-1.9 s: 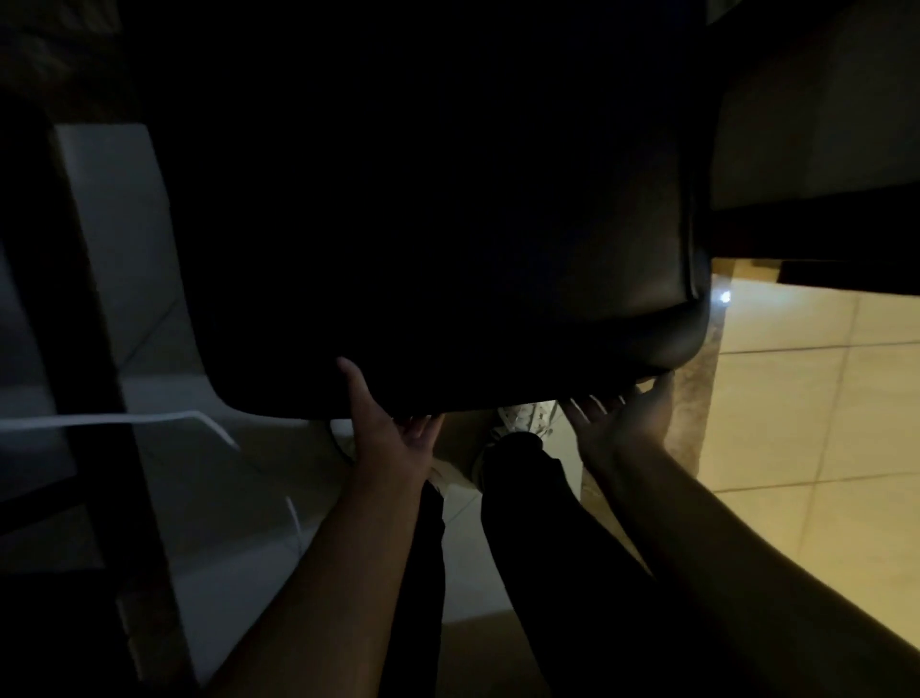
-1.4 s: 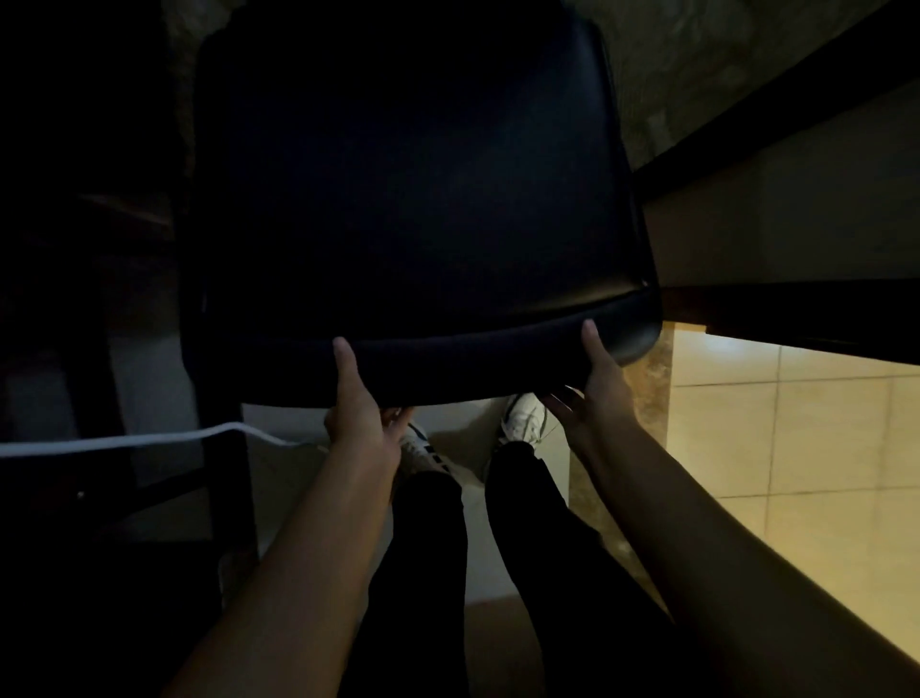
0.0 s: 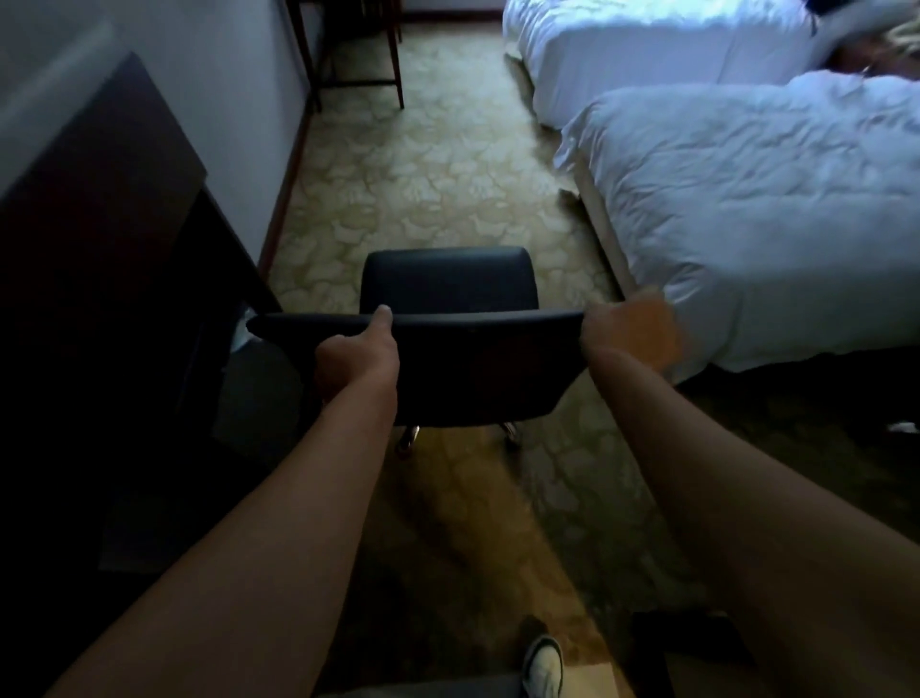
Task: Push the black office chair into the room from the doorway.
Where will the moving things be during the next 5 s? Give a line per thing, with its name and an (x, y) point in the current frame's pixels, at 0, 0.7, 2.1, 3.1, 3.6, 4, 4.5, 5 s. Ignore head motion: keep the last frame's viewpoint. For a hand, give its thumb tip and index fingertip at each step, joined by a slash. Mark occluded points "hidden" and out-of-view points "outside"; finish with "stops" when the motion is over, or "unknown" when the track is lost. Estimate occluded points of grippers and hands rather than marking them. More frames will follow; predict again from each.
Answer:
black office chair: (448, 353) (472, 202) (395, 65) outside outside outside outside outside
left hand: (386, 305)/(353, 337) (415, 142)/(407, 166) (359, 9)/(350, 16) outside outside outside outside outside
right hand: (602, 299)/(634, 301) (546, 152)/(552, 170) (447, 48)/(454, 62) outside outside outside outside outside

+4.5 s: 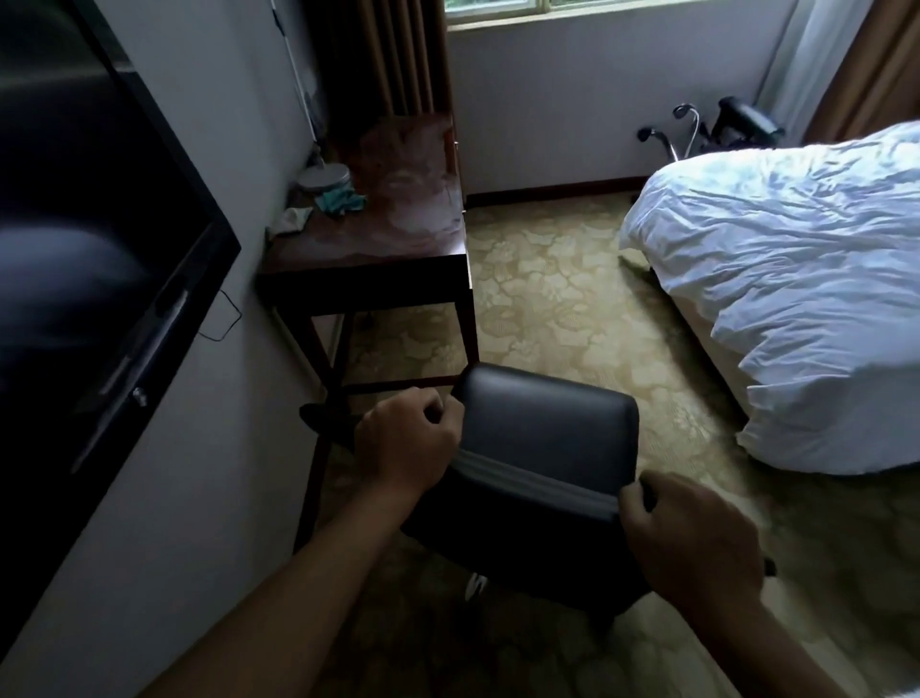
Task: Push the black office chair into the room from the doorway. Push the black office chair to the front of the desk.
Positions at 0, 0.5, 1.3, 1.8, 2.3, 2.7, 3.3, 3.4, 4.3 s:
black office chair: (525, 496) (523, 424) (662, 368) (730, 289) (717, 225) (719, 185) (710, 140) (705, 126) (691, 89)
left hand: (450, 394)/(432, 430) (463, 333)/(445, 363) (574, 295)/(563, 322) (654, 246)/(654, 270) (700, 199)/(684, 221) (729, 153)/(710, 183) (766, 101)/(730, 121) (757, 87)/(730, 114) (707, 77)/(713, 88)
right hand: (636, 487)/(652, 524) (623, 434)/(635, 468) (744, 329)/(759, 360) (804, 231)/(812, 257) (799, 163)/(789, 182) (773, 127)/(778, 141) (730, 89)/(733, 103) (723, 96)/(725, 112) (692, 84)/(697, 87)

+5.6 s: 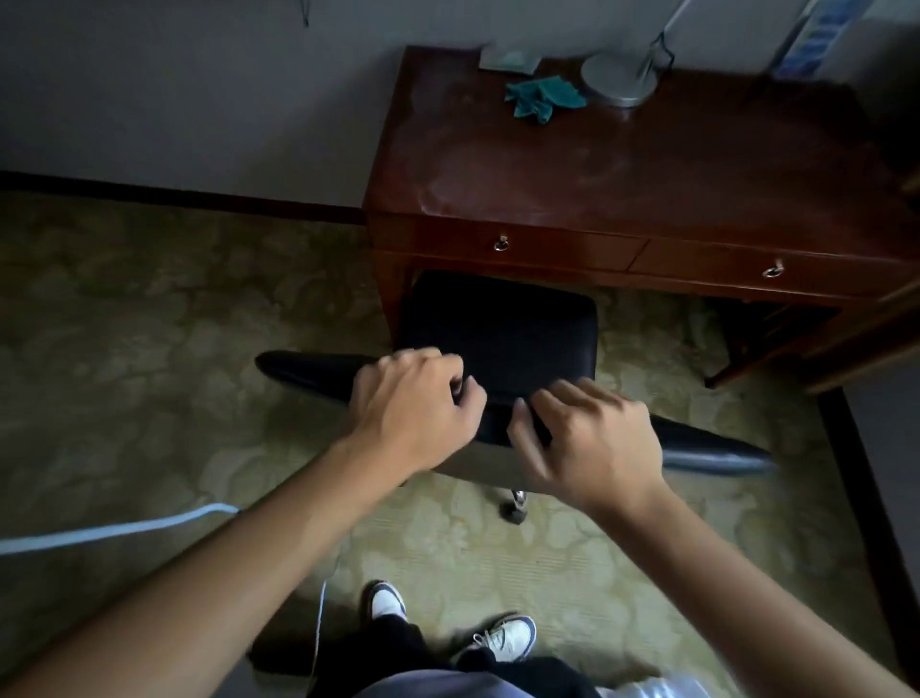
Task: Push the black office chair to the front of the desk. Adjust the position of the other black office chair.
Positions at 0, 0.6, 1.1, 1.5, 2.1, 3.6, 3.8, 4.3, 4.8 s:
black office chair: (496, 396) (593, 348) (701, 367) (746, 346) (674, 242) (586, 207) (666, 233) outside hidden
left hand: (474, 375)/(447, 393) (534, 317)/(506, 343) (600, 342)/(575, 375) (600, 326)/(574, 356) (554, 201)/(538, 230) (543, 163)/(535, 151) (671, 196)/(680, 194) outside unknown
right hand: (524, 394)/(549, 433) (605, 334)/(625, 362) (692, 371)/(688, 358) (748, 361)/(739, 334) (673, 244)/(698, 238) (650, 221)/(672, 172) (797, 242)/(781, 242) outside unknown

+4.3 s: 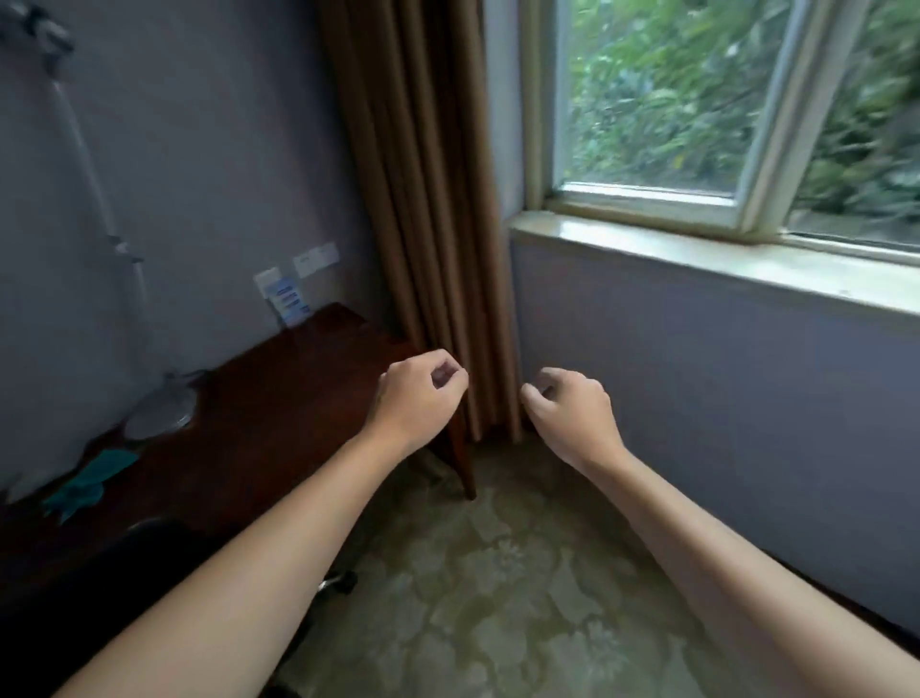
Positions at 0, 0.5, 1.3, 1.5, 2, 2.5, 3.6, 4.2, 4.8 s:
left hand: (466, 372)/(463, 386) outside outside outside outside outside (879, 671)/(915, 670) (799, 633)/(833, 629) outside
right hand: (528, 385)/(531, 407) outside outside outside outside outside outside outside outside

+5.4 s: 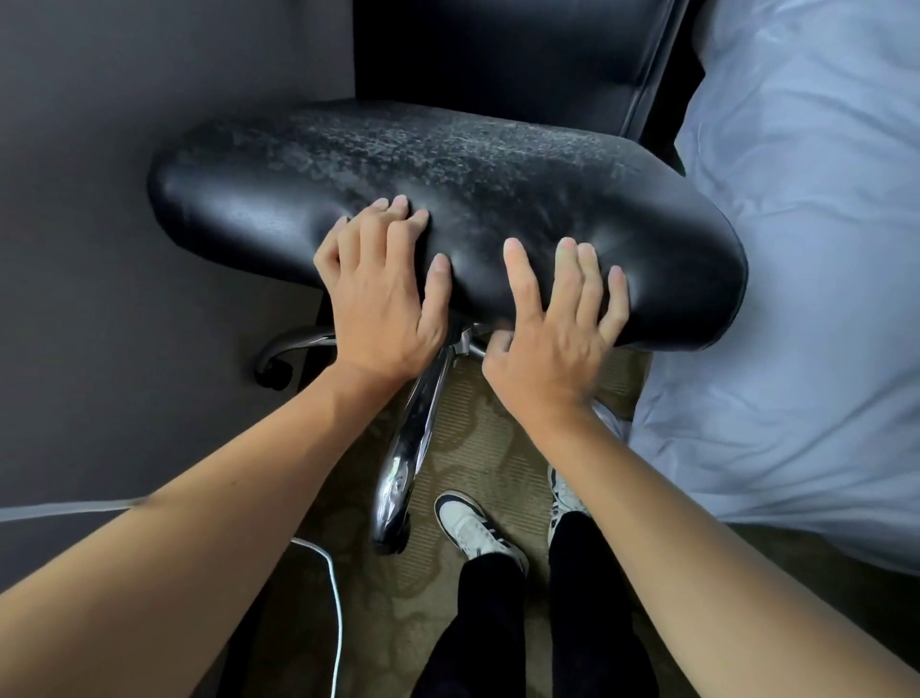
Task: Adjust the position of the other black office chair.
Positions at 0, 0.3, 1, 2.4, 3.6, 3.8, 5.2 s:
black office chair with worn seat: (460, 209) (455, 232) (453, 314) outside hidden hidden hidden
left hand: (436, 249)/(417, 216) (436, 304)/(407, 264) (433, 466)/(385, 397) unknown
right hand: (530, 327)/(527, 239) (516, 376)/(514, 288) (519, 517)/(493, 431) unknown

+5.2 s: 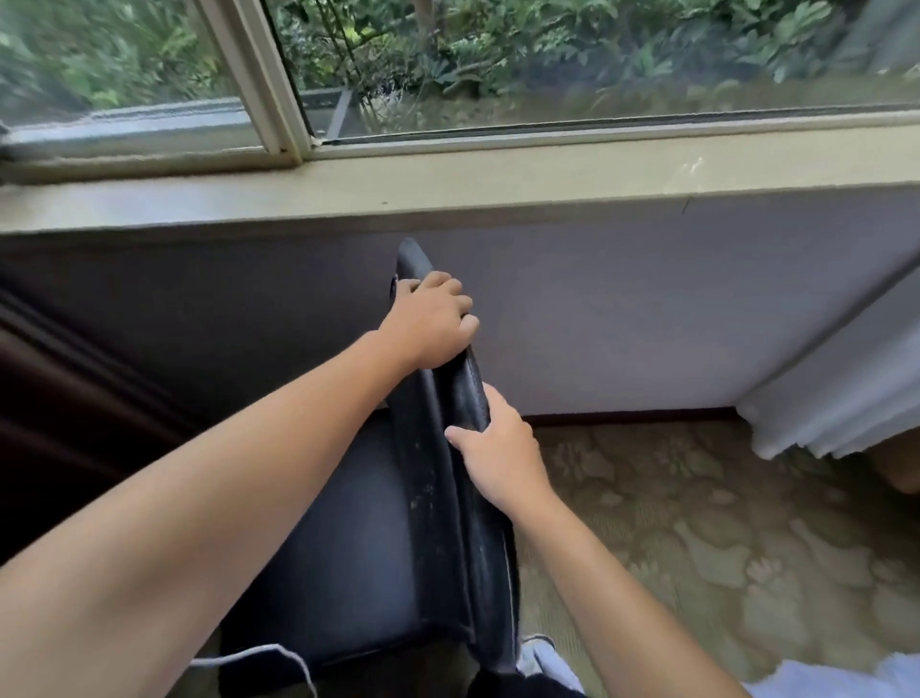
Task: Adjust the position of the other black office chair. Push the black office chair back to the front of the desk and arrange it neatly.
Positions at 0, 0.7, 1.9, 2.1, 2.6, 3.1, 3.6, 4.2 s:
black office chair with worn seat: (410, 504) (208, 597) (346, 519) (344, 506) (388, 425) (346, 405) (340, 392) (353, 390)
left hand: (462, 311)/(452, 328) (269, 509)/(238, 459) (310, 480)/(275, 503) (267, 597)/(267, 638) (369, 461)/(343, 520) (331, 456)/(299, 495) (378, 346)/(332, 402) (391, 343)/(343, 382)
right hand: (450, 423)/(465, 373) (249, 412)/(228, 394) (330, 400)/(325, 410) (314, 428)/(295, 437) (351, 337)/(358, 352) (302, 328)/(307, 324) (299, 301)/(305, 299) (306, 303)/(311, 295)

